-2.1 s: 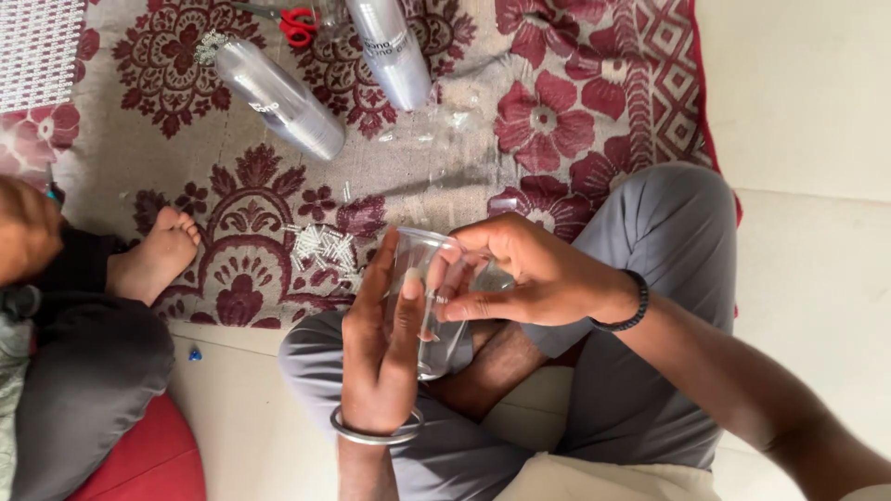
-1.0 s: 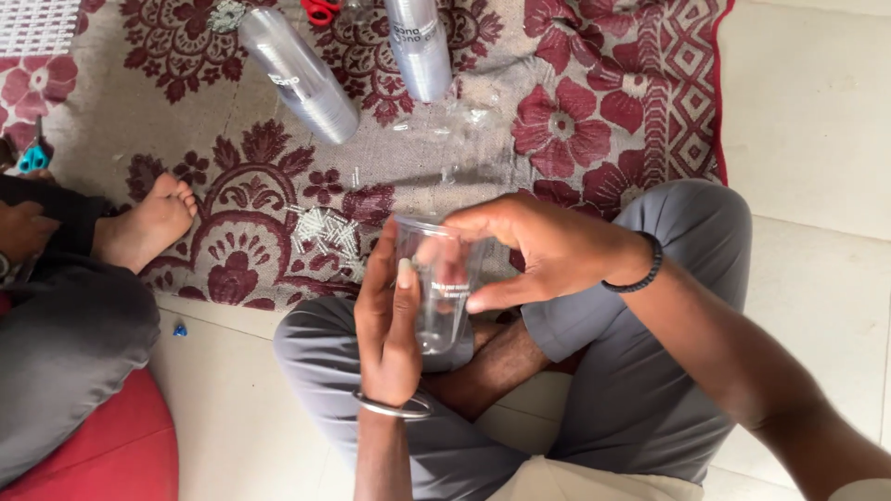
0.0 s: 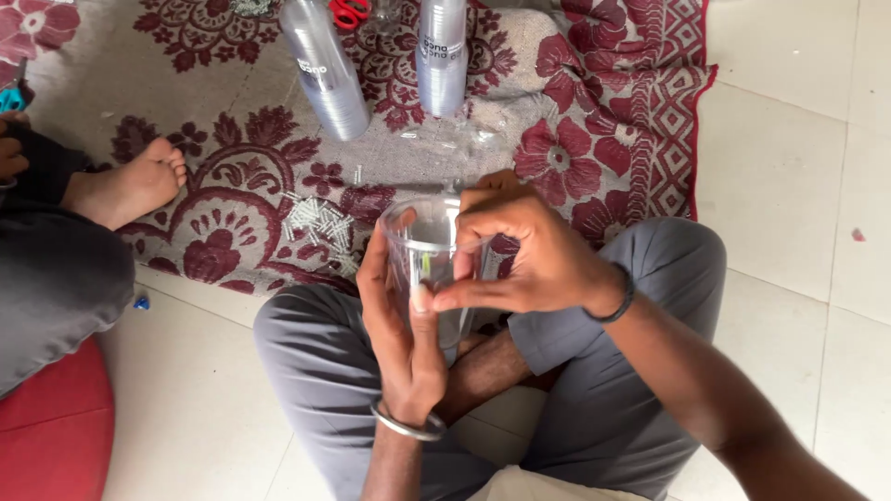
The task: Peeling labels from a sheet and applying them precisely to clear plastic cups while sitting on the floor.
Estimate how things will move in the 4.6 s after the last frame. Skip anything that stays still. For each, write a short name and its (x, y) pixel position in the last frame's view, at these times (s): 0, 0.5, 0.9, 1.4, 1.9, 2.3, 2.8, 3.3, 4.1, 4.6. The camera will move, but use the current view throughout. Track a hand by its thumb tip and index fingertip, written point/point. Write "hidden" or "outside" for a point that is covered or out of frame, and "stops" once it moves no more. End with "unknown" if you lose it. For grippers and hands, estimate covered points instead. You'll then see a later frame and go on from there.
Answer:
clear plastic cup: (434, 271) (434, 275) (443, 273) (448, 270) (453, 272) (454, 277) (453, 279) (456, 277) (457, 278) (428, 252)
left hand: (423, 288)/(380, 227) (420, 268)/(395, 228) (432, 258)/(411, 223) (426, 256)/(414, 224) (431, 265)/(418, 231) (435, 266)/(422, 233) (462, 272)/(422, 234) (452, 270)/(426, 232) (427, 275)/(420, 240) (381, 269)/(361, 204)
right hand: (443, 312)/(467, 279) (453, 300)/(463, 269) (471, 289)/(473, 264) (480, 279)/(464, 255) (491, 285)/(455, 232) (480, 277)/(459, 250) (478, 282)/(459, 258) (482, 284)/(469, 266) (491, 286)/(465, 263) (491, 294)/(480, 192)

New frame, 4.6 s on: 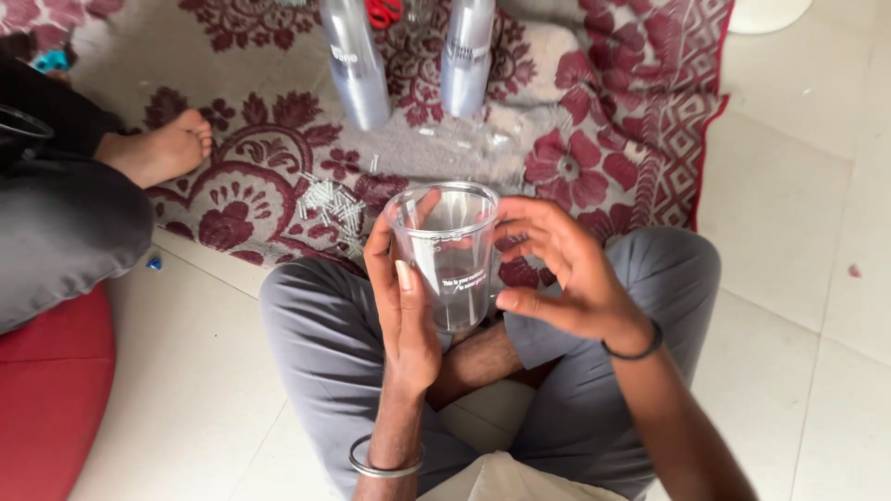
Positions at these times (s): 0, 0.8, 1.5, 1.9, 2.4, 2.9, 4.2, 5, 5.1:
clear plastic cup: (447, 257) (449, 384) (465, 387) (455, 341) (433, 244) (411, 158) (386, 104) (394, 111) (392, 112)
left hand: (402, 267)/(390, 207) (467, 467)/(355, 299) (500, 454)/(365, 343) (488, 389)/(366, 312) (475, 299)/(371, 239) (433, 211)/(340, 135) (424, 164)/(319, 101) (426, 163)/(324, 80) (427, 164)/(323, 79)
right hand: (501, 304)/(500, 208) (544, 441)/(581, 428) (561, 424)/(598, 419) (547, 390)/(559, 370) (504, 279)/(522, 260) (513, 181)/(502, 158) (471, 147)/(479, 112) (482, 150)/(489, 138) (482, 141)/(488, 134)

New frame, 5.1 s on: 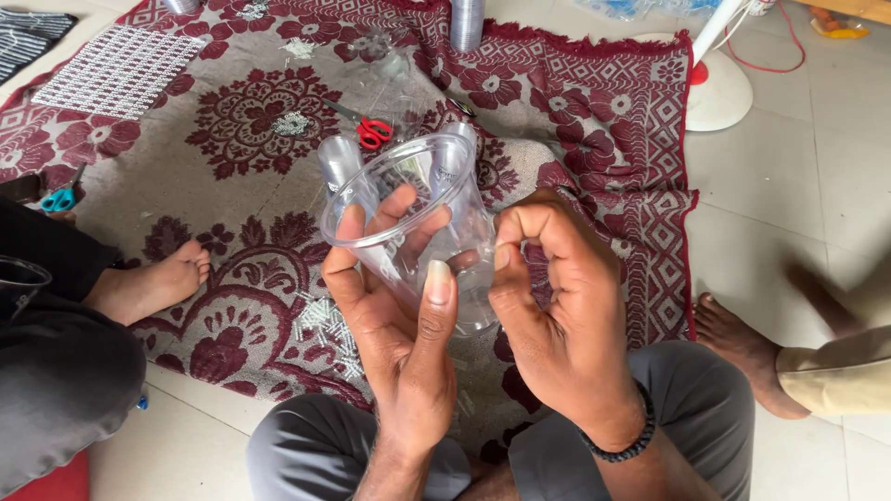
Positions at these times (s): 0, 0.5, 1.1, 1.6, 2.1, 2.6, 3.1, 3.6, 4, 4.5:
clear plastic cup: (418, 234) (404, 233) (411, 235) (388, 226) (397, 228) (399, 226) (397, 229) (394, 232) stops
left hand: (448, 279)/(358, 208) (423, 276)/(337, 217) (426, 281)/(347, 208) (392, 274)/(327, 208) (409, 271)/(333, 208) (402, 268)/(333, 210) (396, 276)/(333, 208) (393, 282)/(335, 210) (386, 287)/(332, 211) (385, 291)/(332, 211)
right hand: (499, 258)/(505, 251) (514, 238)/(495, 228) (488, 260)/(487, 243) (474, 282)/(479, 240) (476, 254)/(471, 241) (486, 241)/(476, 231) (486, 242)/(474, 230) (486, 248)/(472, 232) stops

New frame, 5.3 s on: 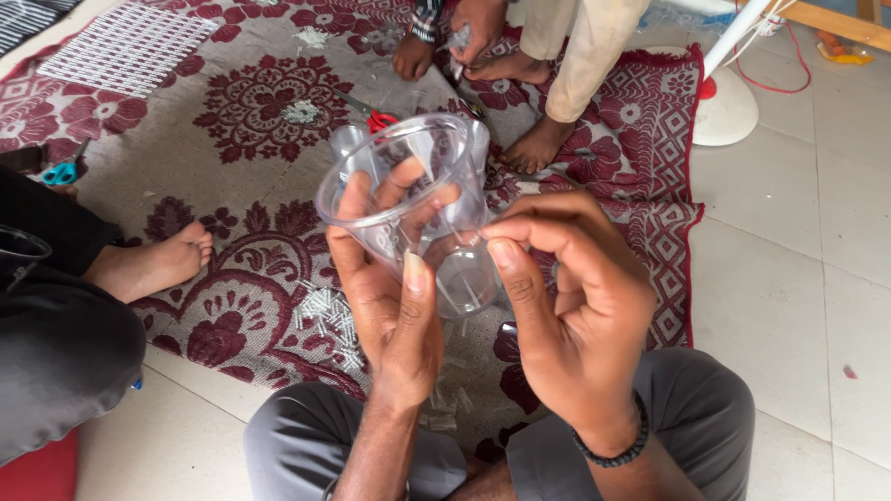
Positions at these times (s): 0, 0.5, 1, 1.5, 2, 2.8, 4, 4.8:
clear plastic cup: (420, 213) (425, 212) (421, 207) (414, 210) (402, 212) (396, 213) (384, 218) (374, 224)
clear label transfer film: (476, 234) (480, 234) (482, 229) (476, 230) (465, 234) (462, 237) (454, 238) (443, 246)
left hand: (420, 262)/(362, 187) (420, 263)/(365, 189) (418, 259)/(364, 184) (410, 259)/(357, 185) (388, 264)/(346, 181) (379, 262)/(346, 176) (363, 265)/(336, 174) (343, 269)/(328, 172)
right hand: (499, 242)/(496, 230) (505, 239)/(489, 230) (509, 236)/(495, 225) (510, 233)/(490, 219) (500, 234)/(478, 224) (500, 236)/(481, 222) (493, 234)/(472, 222) (482, 247)/(464, 230)

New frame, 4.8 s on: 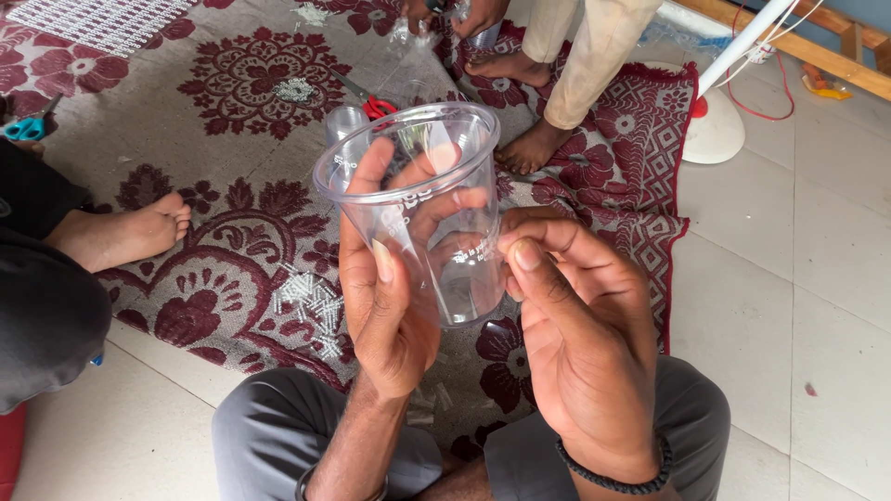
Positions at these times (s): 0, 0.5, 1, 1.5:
clear plastic cup: (423, 213) (417, 216) (409, 221) (409, 228)
clear label transfer film: (487, 248) (483, 251) (474, 257) (476, 262)
left hand: (392, 253)/(380, 153) (374, 252)/(378, 152) (355, 249)/(382, 150) (339, 249)/(387, 143)
right hand: (529, 256)/(511, 236) (526, 254)/(507, 236) (518, 260)/(495, 245) (525, 266)/(495, 248)

